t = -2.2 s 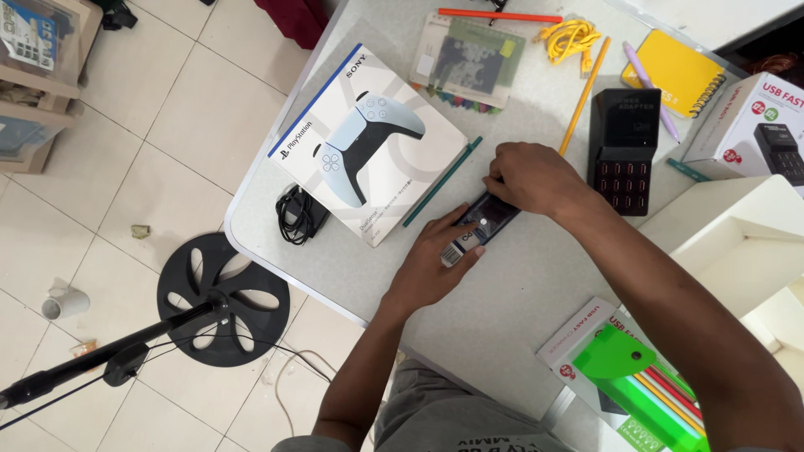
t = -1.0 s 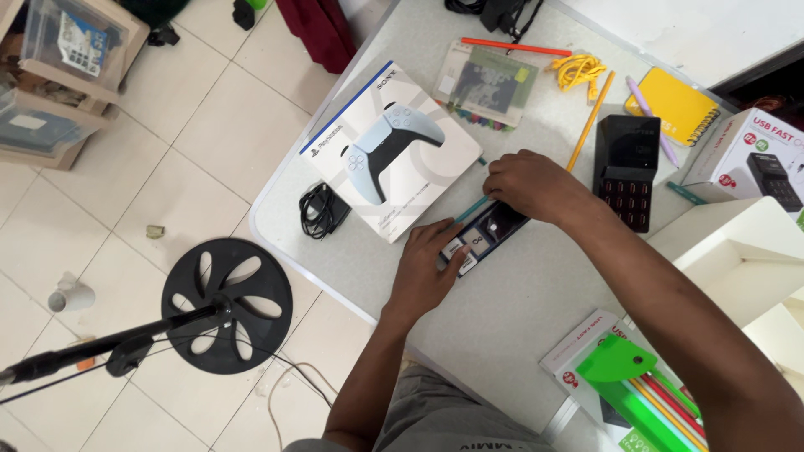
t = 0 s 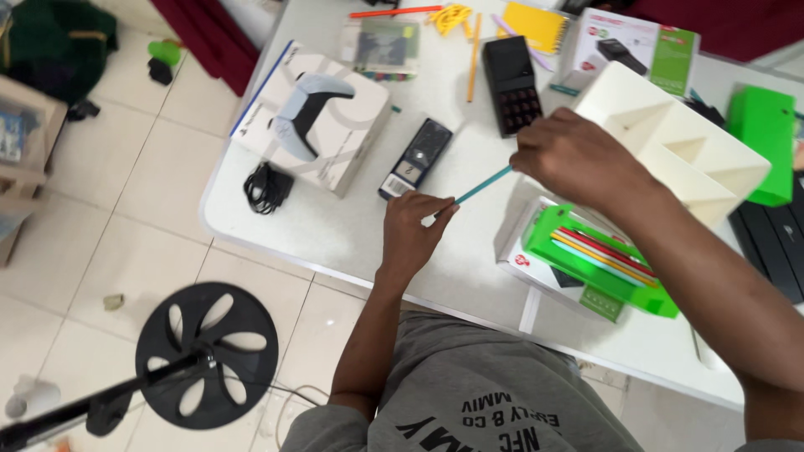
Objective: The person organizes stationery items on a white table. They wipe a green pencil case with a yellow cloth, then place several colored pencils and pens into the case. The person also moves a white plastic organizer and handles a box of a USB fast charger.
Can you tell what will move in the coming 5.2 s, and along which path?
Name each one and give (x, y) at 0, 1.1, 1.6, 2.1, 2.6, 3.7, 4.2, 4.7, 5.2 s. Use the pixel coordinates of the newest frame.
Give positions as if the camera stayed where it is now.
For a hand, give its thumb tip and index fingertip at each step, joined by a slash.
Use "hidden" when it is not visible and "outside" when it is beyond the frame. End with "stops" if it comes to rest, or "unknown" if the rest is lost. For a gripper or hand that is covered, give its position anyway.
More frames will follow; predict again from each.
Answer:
teal pencil: (481, 186) (684, 261) (623, 253) (648, 256) (641, 250) (612, 261) (604, 255) (610, 258) (610, 258)
green pencil case: (601, 261) (601, 261) (632, 256) (667, 262) (667, 262) (628, 257) (613, 252) (608, 254) (604, 250)
left hand: (456, 208)/(453, 201) (628, 312)/(639, 296) (603, 255)/(616, 238) (604, 257)/(604, 251) (617, 318)/(618, 311) (611, 292)/(614, 278) (615, 312)/(624, 275) (612, 314)/(617, 275) (623, 313)/(625, 271)
right hand: (534, 168)/(522, 167) (664, 291)/(675, 279) (662, 277)/(667, 270) (687, 279)/(702, 268) (624, 293)/(628, 279) (663, 286)/(662, 276) (664, 283)/(666, 281) (686, 287)/(693, 278) (743, 293)/(759, 265)

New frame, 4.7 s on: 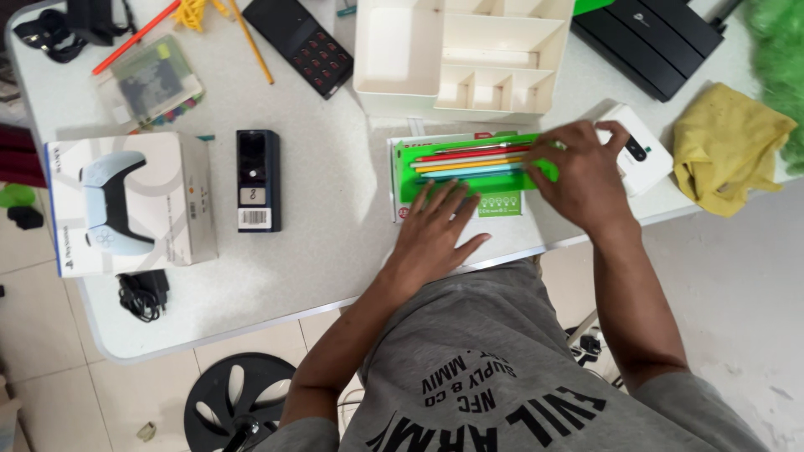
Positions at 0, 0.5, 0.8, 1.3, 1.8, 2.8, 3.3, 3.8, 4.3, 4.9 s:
teal pencil: hidden hidden hidden hidden hidden (121, 121) (104, 131) (96, 153) (50, 140) (49, 187)
PlayStation controller box: (122, 202) (122, 202) (122, 202) (122, 202) (122, 202) (122, 202) (123, 203) (144, 218) (157, 214) (157, 214)
left hand: (488, 235)/(475, 196) (492, 231)/(476, 189) (490, 232)/(477, 192) (431, 213)/(417, 185) (331, 138)/(304, 115) (240, 119)/(193, 98) (206, 164)/(149, 156) (195, 186)/(148, 181) (69, 201)/(27, 195) (104, 196)/(98, 178)
right hand: (531, 172)/(531, 161) (574, 152)/(568, 120) (560, 160)/(554, 131) (454, 176)/(433, 152) (342, 93)/(326, 80) (253, 94)/(245, 87) (192, 137)/(184, 127) (177, 145)/(177, 141) (153, 135)/(153, 127) (164, 161)/(164, 156)

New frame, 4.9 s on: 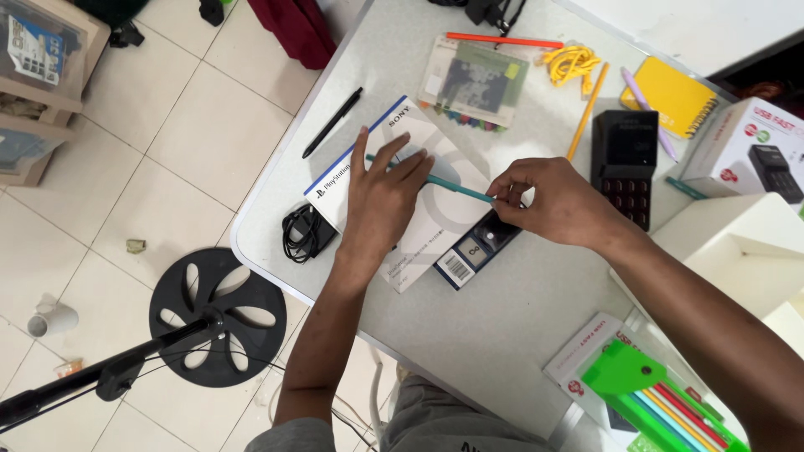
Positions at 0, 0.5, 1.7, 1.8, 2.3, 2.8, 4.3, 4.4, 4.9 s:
teal pencil: (433, 180) (495, 266) outside outside outside outside outside outside outside
left hand: (415, 174)/(429, 160) (470, 246)/(484, 233) outside outside outside outside outside/(686, 444) outside/(680, 442) outside
right hand: (499, 208)/(496, 198) (550, 280)/(541, 266) outside outside outside outside outside stops

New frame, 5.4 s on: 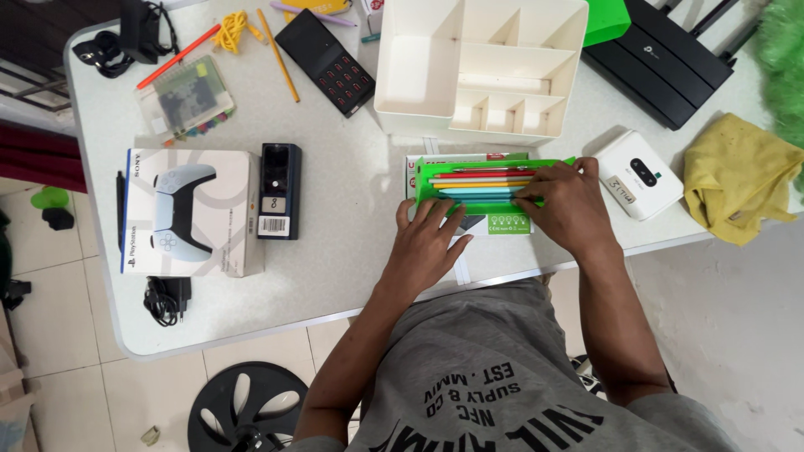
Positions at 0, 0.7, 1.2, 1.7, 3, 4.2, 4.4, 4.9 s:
yellow pencil: (279, 55) (279, 55) (279, 55) (256, 47) (228, 45) (320, 135) (375, 146) (496, 185)
left hand: (468, 239)/(460, 210) (425, 216)/(417, 175) (300, 110)/(287, 93) (278, 81)/(256, 63) (224, 76)/(224, 78) (300, 158)/(294, 148) (352, 171)/(348, 159) (449, 196)/(446, 191)
right hand: (519, 206)/(521, 198) (451, 212)/(456, 201) (340, 140)/(347, 132) (307, 93)/(311, 83) (303, 102)/(268, 55) (336, 98)/(320, 92) (404, 112)/(392, 109) (543, 182)/(541, 169)

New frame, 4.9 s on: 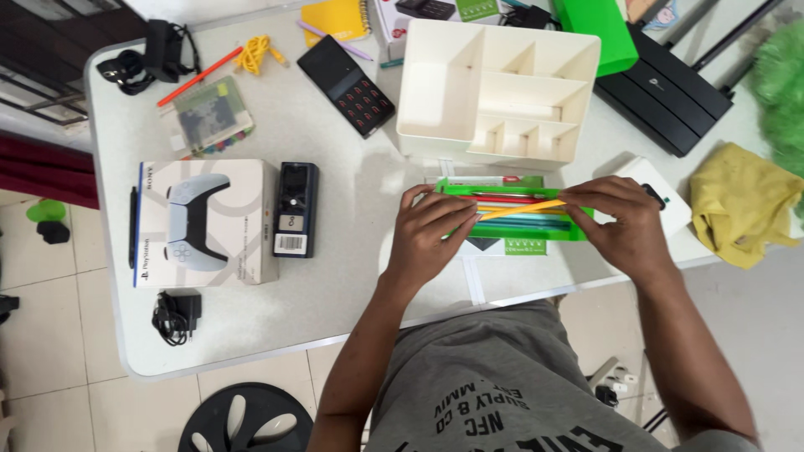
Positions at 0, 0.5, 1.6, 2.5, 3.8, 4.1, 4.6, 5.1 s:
yellow pencil: (520, 210) (505, 223) (527, 237) (489, 225) (488, 233) (487, 237) (505, 243) (505, 243)
green pencil case: (518, 212) (518, 212) (518, 212) (518, 212) (518, 212) (498, 215) (506, 222) (506, 222)
left hand: (476, 219)/(473, 214) (469, 223)/(469, 216) (518, 255)/(516, 245) (471, 232)/(467, 224) (496, 252)/(498, 235) (476, 232)/(475, 218) (406, 139)/(397, 114) (408, 146)/(393, 102)
right hand: (566, 208)/(565, 195) (547, 232)/(544, 217) (547, 243)/(553, 228) (495, 234)/(494, 219) (514, 239)/(513, 232) (522, 218)/(525, 216) (476, 132)/(467, 104) (456, 134)/(447, 121)

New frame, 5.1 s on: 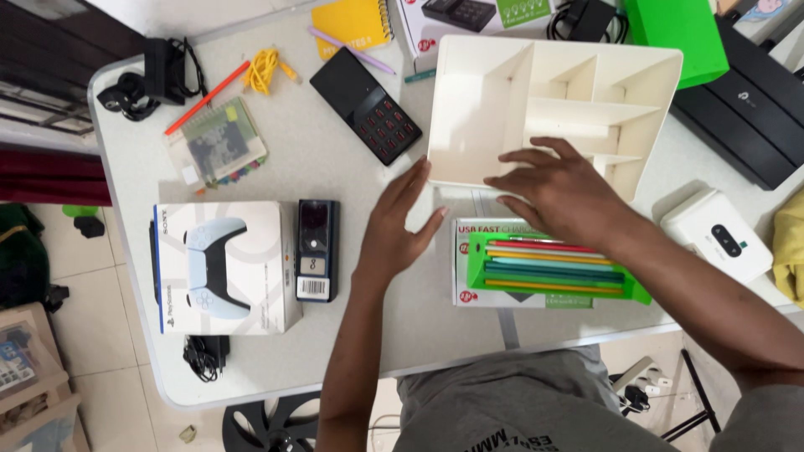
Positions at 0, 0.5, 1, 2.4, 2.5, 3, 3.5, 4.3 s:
teal pencil: (421, 75) (421, 75) (421, 75) (462, 44) (461, 44) (451, 42) (495, 71) (538, 180)
white plastic organizer: (550, 117) (550, 120) (551, 125) (551, 141) stops
left hand: (445, 212)/(428, 165) (446, 218)/(442, 180) (452, 219)/(446, 180) (410, 70)/(414, 59) (411, 73)/(415, 60) (400, 87)/(401, 76) (423, 135)/(423, 121) (517, 243)/(513, 234)
right hand: (503, 204)/(492, 184) (508, 210)/(502, 188) (511, 216)/(500, 187) (507, 36)/(503, 26) (506, 36)/(504, 23) (521, 60)/(517, 38) (490, 107)/(484, 77) (535, 225)/(528, 210)

